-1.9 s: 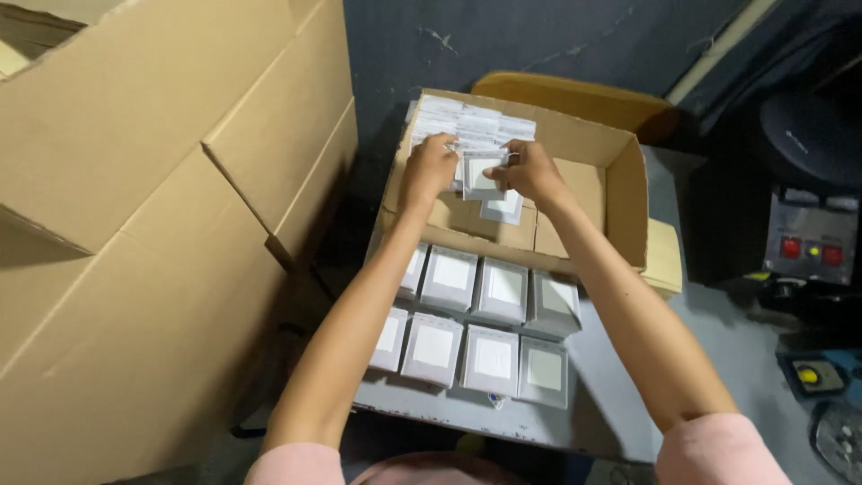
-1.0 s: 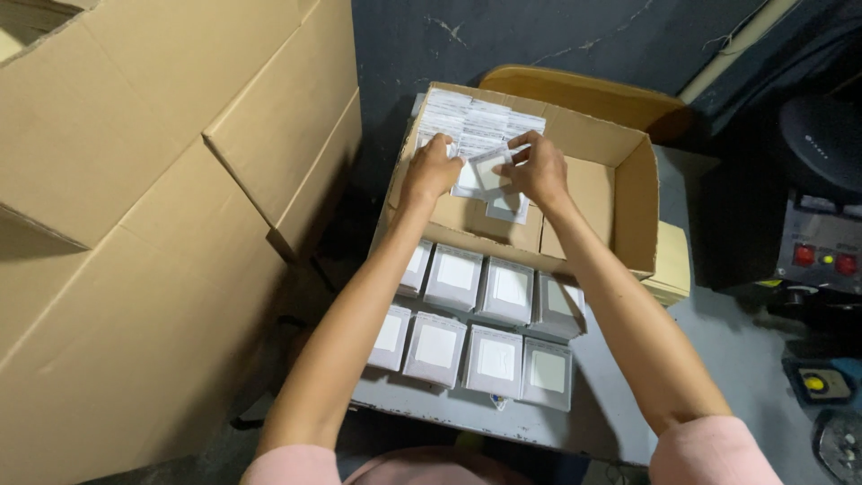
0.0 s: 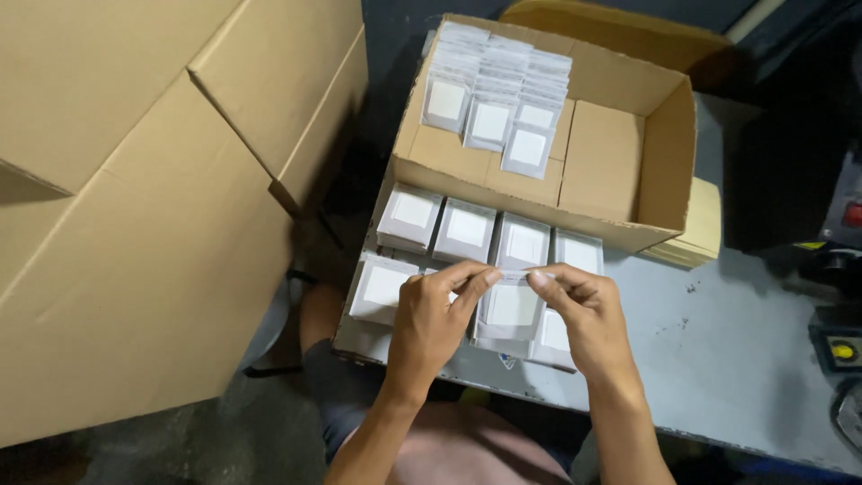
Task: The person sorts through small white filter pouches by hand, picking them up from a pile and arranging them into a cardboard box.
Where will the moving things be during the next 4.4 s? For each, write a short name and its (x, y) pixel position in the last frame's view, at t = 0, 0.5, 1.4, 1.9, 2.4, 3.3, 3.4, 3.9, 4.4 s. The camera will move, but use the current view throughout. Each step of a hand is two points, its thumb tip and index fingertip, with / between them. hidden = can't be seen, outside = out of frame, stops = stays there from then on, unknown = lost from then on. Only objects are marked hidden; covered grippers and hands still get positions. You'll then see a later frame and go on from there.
white filter pouch: (512, 304) (520, 308) (492, 313) (502, 314) (506, 316) (533, 314) (547, 310) (536, 318) (532, 323)
left hand: (497, 270)/(503, 279) (502, 326)/(492, 306) (462, 310)/(465, 316) (472, 310)/(474, 310) (477, 320)/(470, 299) (428, 300)/(419, 284) (412, 299)/(404, 281) (410, 304)/(416, 279) (442, 308)/(422, 274)
right hand: (531, 273)/(521, 279) (562, 285)/(545, 268) (525, 321)/(522, 312) (506, 326)/(501, 317) (510, 332)/(506, 316) (530, 333)/(538, 312) (542, 325)/(550, 297) (533, 335)/(540, 312) (530, 340)/(536, 318)

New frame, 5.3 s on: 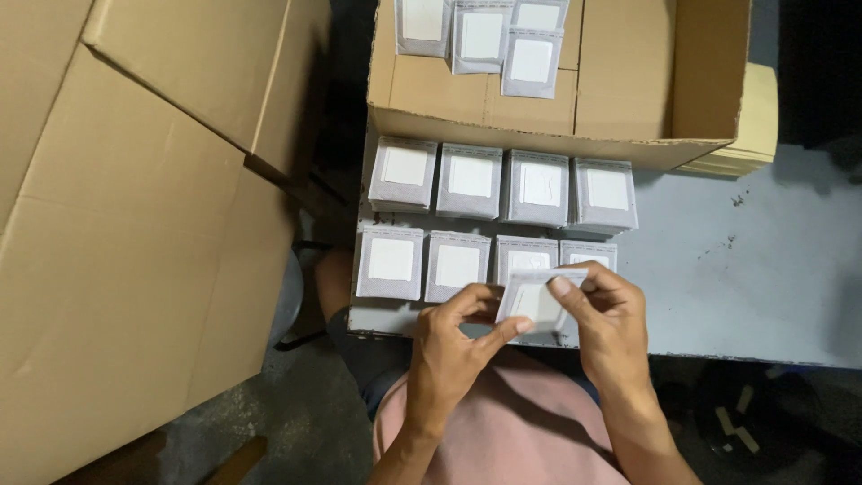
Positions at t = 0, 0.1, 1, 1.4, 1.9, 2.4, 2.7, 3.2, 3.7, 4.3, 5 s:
white filter pouch: (537, 300) (535, 294) (527, 309) (508, 299) (501, 297) (508, 307) (523, 306) (544, 295) (553, 291) (657, 257) (592, 276)
left hand: (532, 323)/(506, 307) (522, 314)/(501, 301) (526, 328)/(488, 250) (491, 297)/(451, 243) (490, 301)/(445, 249) (499, 310)/(458, 254) (515, 312)/(479, 257) (538, 327)/(513, 290) (542, 324)/(524, 306) (526, 307)/(524, 285) (535, 313)/(532, 282)
right hand: (556, 280)/(553, 286) (548, 286)/(553, 262) (544, 290)/(564, 247) (540, 302)/(540, 295) (548, 303)/(548, 313) (544, 307)/(545, 317) (541, 314)/(537, 305) (568, 295)/(568, 292) (572, 294)/(575, 285) (677, 270)/(701, 241) (615, 281)/(629, 254)

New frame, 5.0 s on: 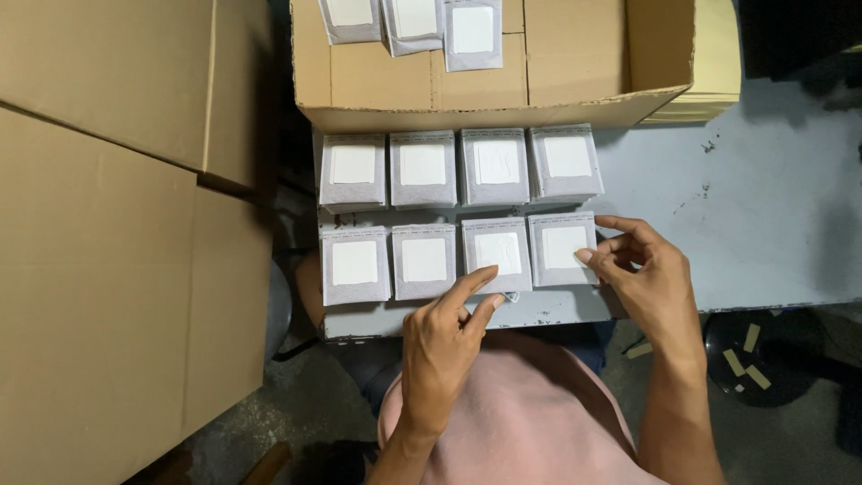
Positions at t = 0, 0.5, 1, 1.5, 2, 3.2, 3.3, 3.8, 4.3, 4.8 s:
white filter pouch: (473, 34) (473, 34) (473, 34) (473, 34) (476, 31) (472, 128) (471, 154) (523, 256) (548, 286) (548, 299)
left hand: (500, 300)/(494, 269) (508, 304)/(498, 271) (511, 313)/(502, 281) (430, 308)/(427, 286) (391, 136)/(356, 76) (485, 149)/(462, 137) (485, 176)/(463, 170) (526, 286)/(509, 247) (521, 314)/(511, 305) (521, 320)/(516, 320)
right hand: (582, 254)/(595, 222) (580, 255)/(593, 224) (591, 259)/(602, 227) (634, 182)/(640, 156) (490, 26)/outside (520, 107)/(514, 108) (562, 113)/(544, 129) (544, 256)/(544, 243) (565, 274)/(559, 259) (584, 268)/(572, 263)

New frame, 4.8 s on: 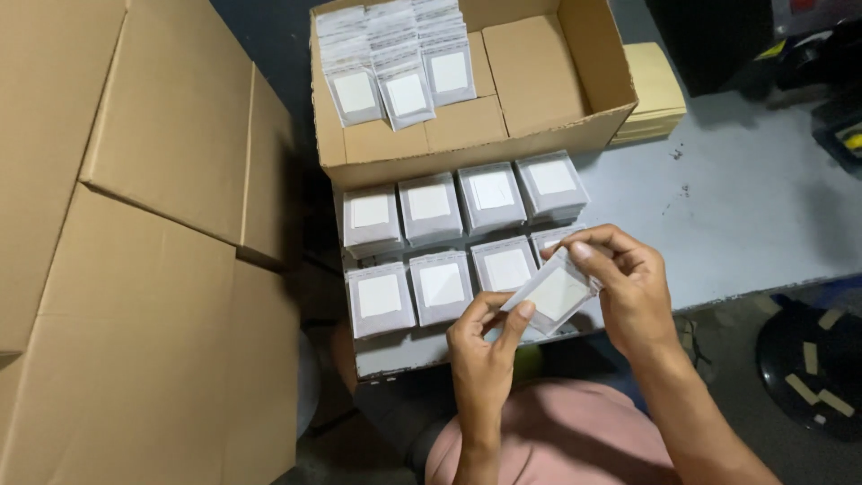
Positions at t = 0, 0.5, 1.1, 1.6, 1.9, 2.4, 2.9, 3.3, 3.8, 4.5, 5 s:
white filter pouch: (555, 292) (520, 278) (504, 284) (527, 283) (531, 282) (595, 268) (610, 269) (585, 318) (592, 336) (616, 342) (573, 343)
left hand: (528, 302)/(526, 307) (501, 309)/(488, 304) (496, 300)/(489, 294) (520, 297)/(508, 300) (527, 296)/(513, 294) (576, 318)/(568, 305) (586, 314)/(572, 295) (578, 318)/(573, 311) (561, 329)/(573, 343) (548, 352)/(552, 308) (565, 352)/(560, 311)
right hand: (574, 247)/(565, 248) (540, 280)/(547, 262) (520, 302)/(530, 308) (596, 265)/(564, 268) (554, 302)/(565, 307) (618, 263)/(625, 269) (637, 268)/(636, 269) (597, 299)/(594, 302) (618, 293)/(592, 304) (603, 340)/(608, 322) (597, 336)/(590, 287)

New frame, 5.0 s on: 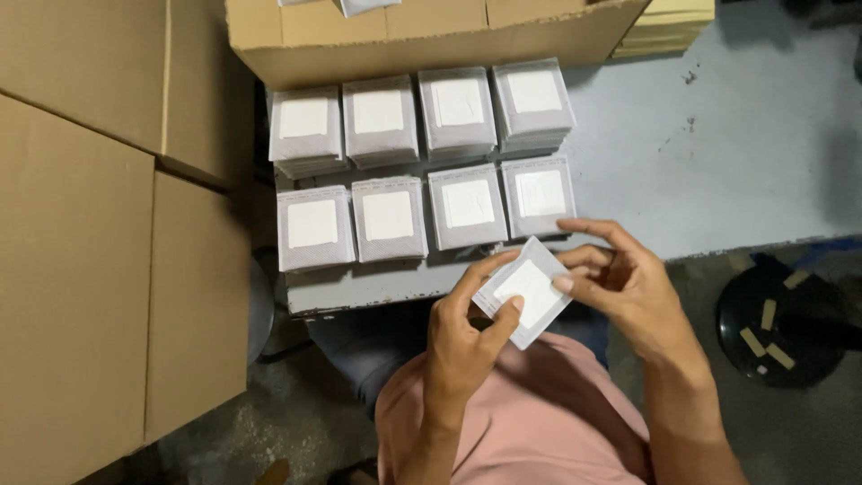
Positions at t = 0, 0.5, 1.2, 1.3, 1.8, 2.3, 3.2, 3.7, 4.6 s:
white filter pouch: (527, 292) (523, 276) (527, 278) (526, 275) (547, 248) (546, 193) stops
left hand: (515, 302)/(516, 254) (511, 284)/(460, 228) (519, 275)/(485, 241) (521, 273)/(483, 237) (535, 281)/(505, 231) (506, 280)/(488, 239) (506, 266)/(488, 229) (502, 266)/(482, 229) (492, 265)/(472, 224)
right hand: (557, 285)/(558, 228) (573, 265)/(576, 233) (573, 277)/(569, 229) (571, 272)/(572, 235) (584, 244)/(599, 213) (569, 193)/(574, 185) (566, 195)/(575, 179) (559, 196)/(568, 177) (553, 205)/(563, 177)

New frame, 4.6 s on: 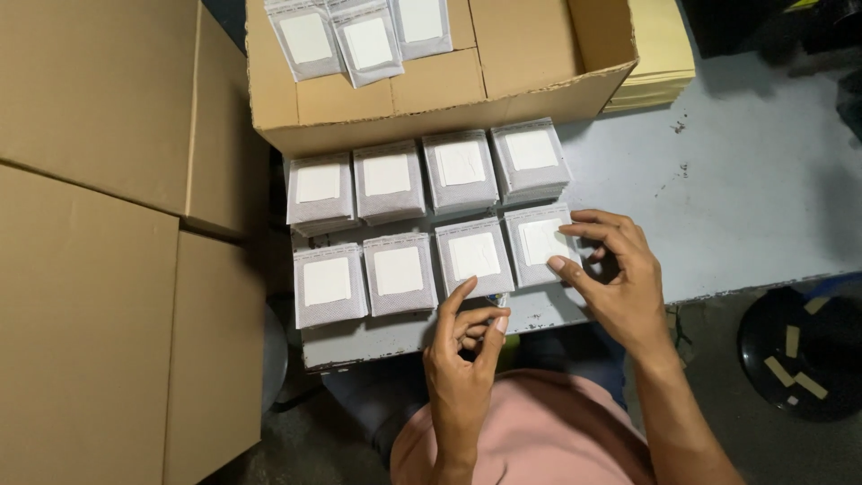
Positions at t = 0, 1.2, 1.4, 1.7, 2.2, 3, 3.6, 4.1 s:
white filter pouch: (368, 44) (368, 44) (368, 44) (368, 44) (368, 44) (377, 57) (397, 34) outside
left hand: (498, 320)/(477, 280) (379, 320)/(376, 310) (372, 294)/(365, 264) (325, 139)/(316, 106) (334, 49)/(327, 31) (353, 43)/(339, 40) (357, 5)/(347, 5) outside
right hand: (554, 259)/(562, 233) (600, 238)/(609, 223) (588, 225)/(592, 207) (537, 147)/(542, 119) (420, 59)/(420, 13) (395, 52)/(395, 44) (386, 6)/outside outside

